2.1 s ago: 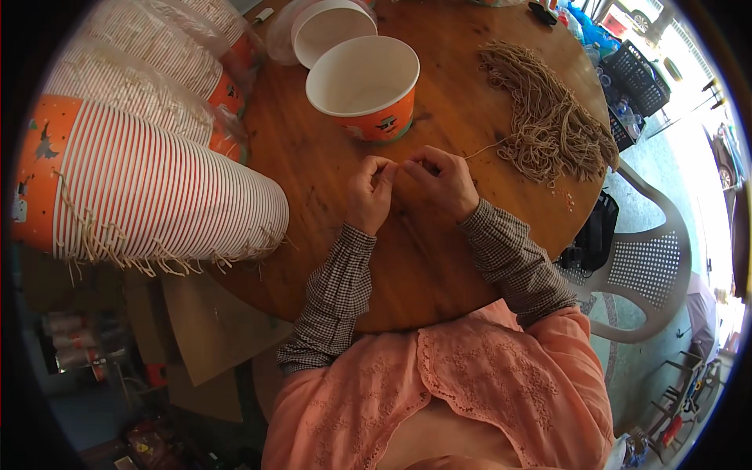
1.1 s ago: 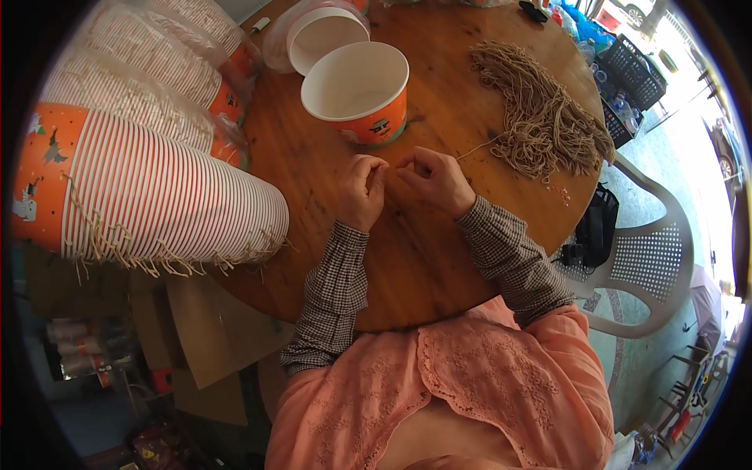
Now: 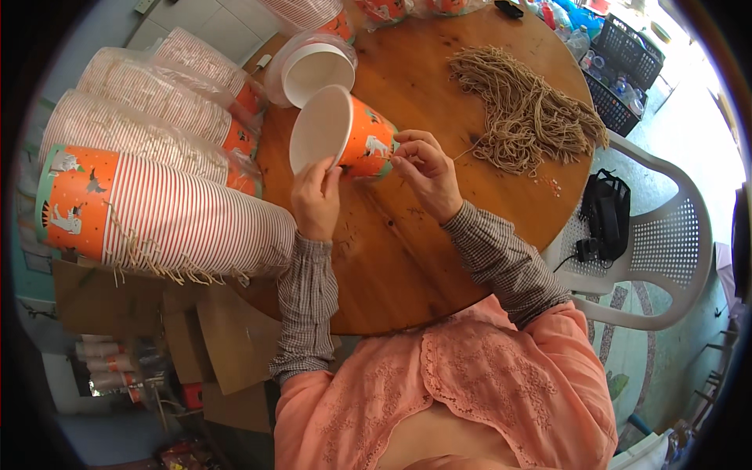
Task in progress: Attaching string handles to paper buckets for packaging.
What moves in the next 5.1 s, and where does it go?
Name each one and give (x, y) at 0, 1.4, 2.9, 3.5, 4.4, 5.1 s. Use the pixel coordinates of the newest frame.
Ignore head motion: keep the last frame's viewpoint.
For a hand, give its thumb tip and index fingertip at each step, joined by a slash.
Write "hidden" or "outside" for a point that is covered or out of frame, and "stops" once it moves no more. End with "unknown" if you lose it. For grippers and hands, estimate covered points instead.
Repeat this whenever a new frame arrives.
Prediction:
orange paper bucket with white interior: (341, 135) (349, 164) (326, 171) (332, 173) (346, 159) (354, 174)
length of tan twine: (452, 160) (430, 165) (383, 173) (385, 173) (397, 195) (393, 185)
left hand: (335, 167)/(333, 157) (373, 193)/(370, 180) (368, 183)/(359, 176) (368, 178)/(365, 177) (369, 181)/(377, 180) (366, 191)/(366, 191)
right hand: (396, 162)/(397, 157) (393, 184)/(394, 175) (362, 167)/(367, 164) (359, 161)/(367, 168) (395, 194)/(394, 174) (403, 183)/(407, 175)

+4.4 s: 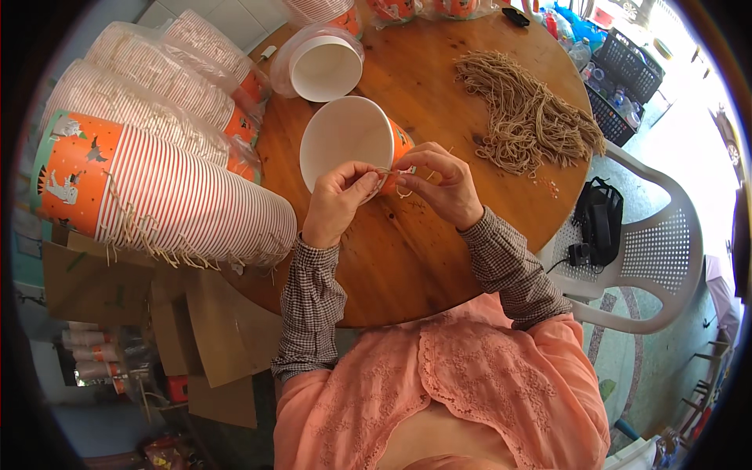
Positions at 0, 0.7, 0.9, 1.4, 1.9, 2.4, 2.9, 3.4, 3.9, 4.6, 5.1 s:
orange paper bucket with white interior: (354, 148) (362, 162) (359, 164) (359, 164) (367, 161) (377, 156) (372, 159) (366, 160) (363, 163) stops
length of tan twine: (403, 186) (401, 175) (398, 175) (405, 177) (407, 178) (412, 181) (404, 180) (386, 188) (396, 189) (384, 183) (388, 182)
left hand: (375, 171)/(383, 171) (372, 181)/(372, 181) (366, 177)/(366, 178) (399, 193)/(389, 179) (386, 180)/(392, 175) (391, 180)/(396, 180) (385, 172)/(389, 177) (378, 160)/(385, 171) (381, 168)/(389, 172) (373, 168)/(373, 168) (384, 175)/(384, 172)
right hand: (401, 185)/(402, 165) (411, 173)/(416, 166) (411, 172)/(415, 164) (410, 162)/(412, 154) (417, 161)/(421, 154) (416, 164)/(419, 157) (409, 162)/(411, 155) (399, 187)/(399, 182) (397, 171)/(397, 161) (394, 181)/(398, 175) (398, 171)/(402, 167)

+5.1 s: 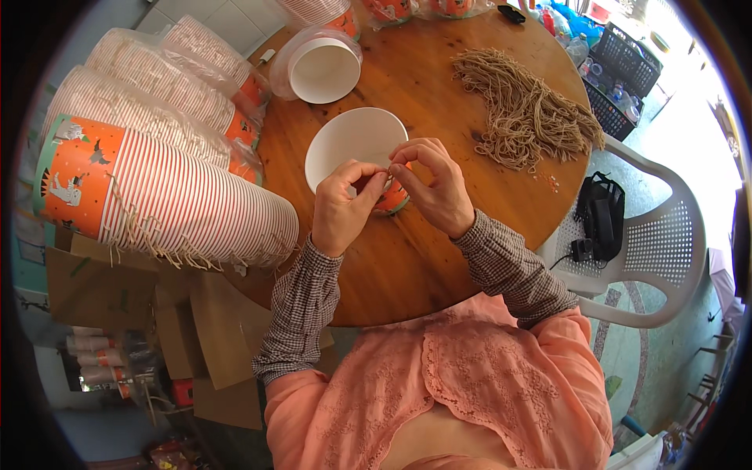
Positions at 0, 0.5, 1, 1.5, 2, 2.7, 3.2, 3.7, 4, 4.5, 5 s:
orange paper bucket with white interior: (358, 159) (350, 167) (349, 167) (349, 167) (350, 167) (349, 167) (364, 180) (365, 199) (353, 192) stops
length of tan twine: (388, 180) (387, 172) (388, 168) (397, 177) (397, 191) (398, 143) (428, 148) (414, 172) (408, 203) (398, 171) (392, 176)
left hand: (383, 173)/(384, 170) (374, 159)/(386, 165) (374, 165)/(380, 165) (373, 165)/(369, 166) (384, 184)/(390, 167) (386, 186)/(383, 183) (378, 213)/(376, 210) (303, 215)/(304, 204) (401, 235)/(403, 215) (431, 217)/(431, 213) (440, 218)/(436, 216)
right hand: (397, 169)/(402, 164) (395, 171)/(395, 156) (403, 165)/(402, 159) (412, 179)/(415, 178) (400, 174)/(405, 170) (405, 118)/(401, 90) (450, 101)/(441, 70) (501, 122)/(484, 115) (472, 164)/(455, 156) (470, 169)/(463, 163) (448, 208)/(445, 208)

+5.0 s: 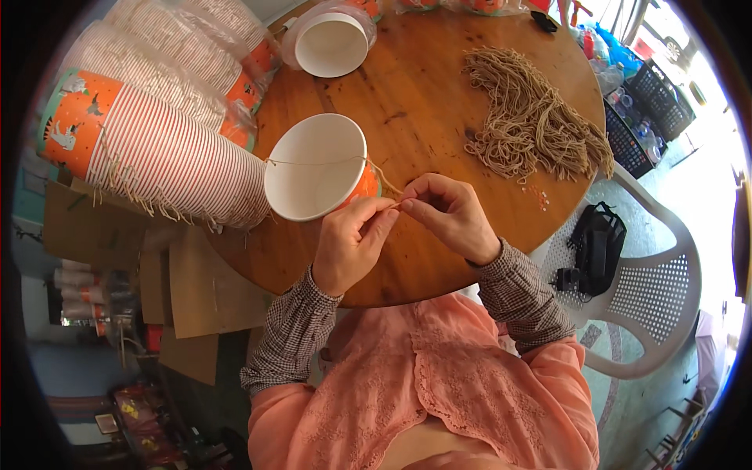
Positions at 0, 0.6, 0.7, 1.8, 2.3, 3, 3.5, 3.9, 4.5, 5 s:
orange paper bucket with white interior: (321, 168) (321, 168) (321, 168) (305, 146) (310, 155) (310, 149) (308, 150) (310, 150) (306, 145) (318, 144)
length of tan twine: (354, 159) (342, 159) (341, 160) (341, 113) (318, 107) (321, 104) (318, 104) (319, 103) (320, 99) (326, 139)
left hand: (395, 211)/(393, 209) (388, 201)/(382, 206) (386, 202)/(379, 204) (315, 163)/(319, 147) (318, 174)/(323, 158) (324, 163)/(333, 153) (325, 164)/(334, 155) (323, 165)/(326, 155) (325, 169)/(333, 159) (328, 190)/(327, 185)
right hand: (407, 202)/(406, 201) (398, 201)/(398, 198) (396, 202)/(397, 199) (349, 157)/(351, 155) (371, 133)/(365, 134) (357, 147)/(356, 148) (359, 150)/(355, 151) (350, 159)/(351, 161) (345, 163)/(348, 155) (345, 186)/(339, 174)

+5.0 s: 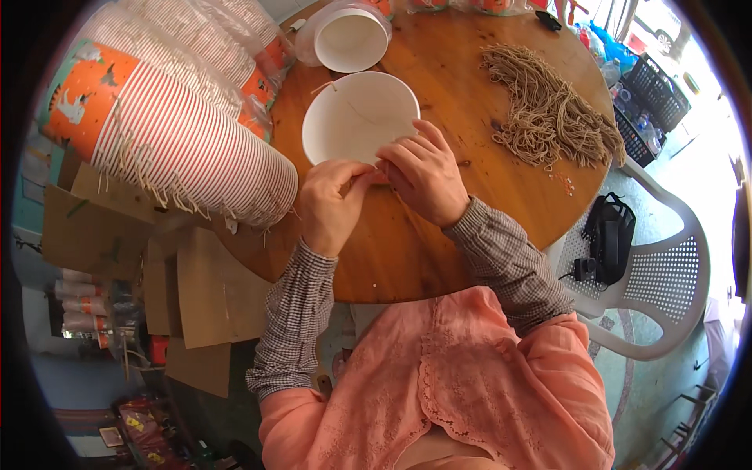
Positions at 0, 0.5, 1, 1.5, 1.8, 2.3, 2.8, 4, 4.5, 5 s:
orange paper bucket with white interior: (361, 125) (385, 201) (382, 255) (350, 181) (356, 144) (383, 133) (388, 141) (376, 306) (416, 385) (435, 381)
length of tan twine: (368, 121) (390, 203) (389, 254) (385, 203) (396, 127) (381, 171) hidden (383, 326) (424, 402) (448, 393)
left hand: (368, 174)/(367, 169) (398, 255)/(401, 248) (414, 292)/(413, 283) (378, 212)/(375, 208) (384, 170)/(385, 168) (376, 168)/(377, 161) (354, 175)/(357, 162) (380, 335)/(385, 320) (437, 410)/(442, 399) (447, 394)/(449, 384)
right hand: (388, 169)/(383, 156) (419, 253)/(415, 248) (428, 303)/(425, 295) (408, 210)/(410, 196) (404, 157)/(408, 145) (396, 154)/(402, 152) (385, 162)/(401, 157) (418, 337)/(413, 336) (451, 414)/(449, 412) (465, 393)/(464, 392)

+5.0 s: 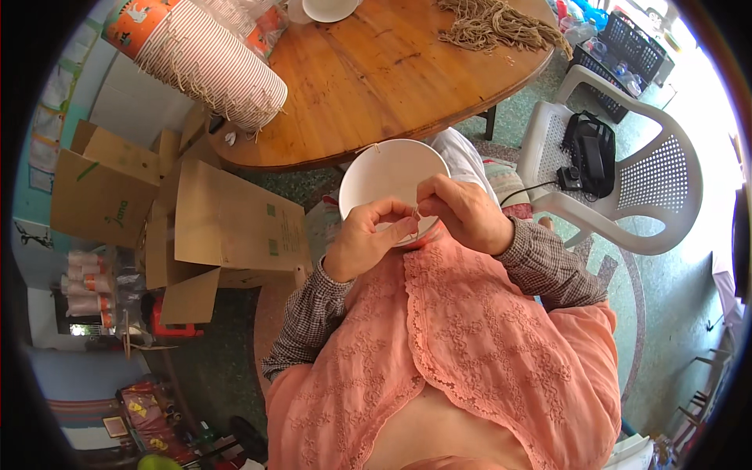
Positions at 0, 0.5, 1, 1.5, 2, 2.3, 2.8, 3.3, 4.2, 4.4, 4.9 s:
orange paper bucket with white interior: (395, 194) (394, 193) (404, 185) (442, 186) (451, 186) (453, 189) (456, 189) (458, 191) (444, 186) stops
length of tan twine: (412, 214) (401, 197) (404, 181) (450, 151) (468, 167) (465, 176) (470, 174) (467, 175) (445, 186) (443, 187) (471, 176)
left hand: (412, 218)/(415, 215) (403, 209)/(407, 210) (400, 209)/(400, 205) (428, 215)/(427, 192) (410, 206)/(405, 187) (409, 205)/(403, 190) (423, 214)/(423, 208) (401, 205)/(411, 201) (412, 223)/(409, 220) (415, 221)/(413, 212) (417, 217)/(413, 213)
right hand: (428, 204)/(427, 201) (432, 195)/(430, 196) (433, 224)/(428, 216) (432, 209)/(430, 201) (433, 209)/(431, 202) (429, 214)/(433, 208) (432, 209)/(433, 203) (423, 217)/(421, 203) (438, 193)/(445, 189) (438, 195)/(444, 192) (435, 216)/(434, 209)

